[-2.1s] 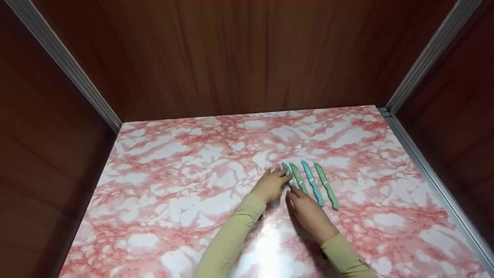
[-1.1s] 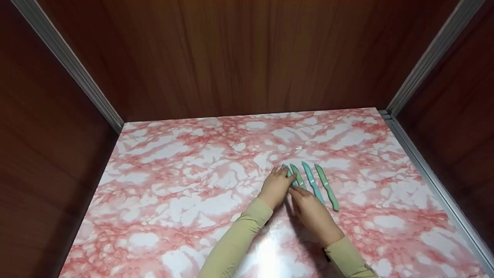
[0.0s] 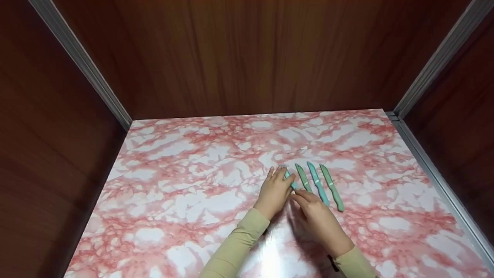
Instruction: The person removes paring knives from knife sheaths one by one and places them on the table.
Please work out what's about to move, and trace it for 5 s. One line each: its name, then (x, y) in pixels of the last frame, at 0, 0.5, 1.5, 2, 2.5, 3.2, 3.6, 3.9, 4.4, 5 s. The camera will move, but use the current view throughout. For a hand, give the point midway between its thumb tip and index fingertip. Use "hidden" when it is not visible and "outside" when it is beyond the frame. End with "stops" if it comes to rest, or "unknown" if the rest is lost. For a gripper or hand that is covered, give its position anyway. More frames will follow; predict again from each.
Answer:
light blue paring knife: (295, 188) (294, 190) (294, 194) (295, 198) (296, 201) (299, 203) (300, 203) (300, 203) (295, 208) (292, 209)
light blue knife sheath: (287, 175) (284, 177) (278, 183) (276, 190) (274, 196) (279, 202) (280, 202) (281, 202) (281, 206) (278, 206)
left hand: (297, 179) (295, 181) (292, 186) (290, 193) (292, 197) (295, 202) (296, 202) (296, 203) stops
right hand: (298, 199) (299, 200) (303, 205) (303, 206) (304, 206) (307, 209) (309, 209) (307, 209) (301, 206) (299, 205)

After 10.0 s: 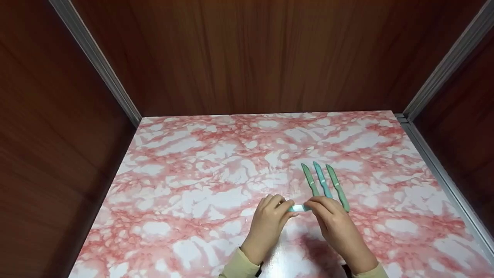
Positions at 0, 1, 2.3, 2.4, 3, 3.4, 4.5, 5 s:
light blue paring knife: (306, 207) hidden (310, 207) (310, 207) (312, 206) (313, 206) (321, 204) (320, 204)

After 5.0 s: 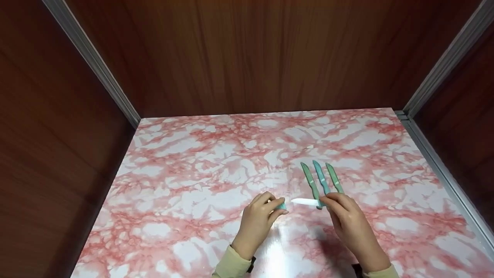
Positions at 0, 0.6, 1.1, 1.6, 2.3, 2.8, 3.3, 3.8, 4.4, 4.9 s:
light blue paring knife: (320, 203) (317, 205) (312, 207) (312, 208) (310, 207) (305, 206) (303, 204) (299, 202) (297, 199) (296, 195)
light blue knife sheath: (277, 205) (276, 204) (276, 206) (274, 208) (274, 205) (272, 205) (275, 202) (277, 200) (279, 196) (279, 192)
left hand: (290, 204) (285, 201) (284, 204) (282, 207) (285, 203) (278, 200) (279, 197) (281, 193) (283, 188) (283, 185)
right hand: (326, 200) (323, 203) (315, 205) (314, 207) (310, 205) (307, 202) (304, 198) (301, 196) (300, 192) (300, 188)

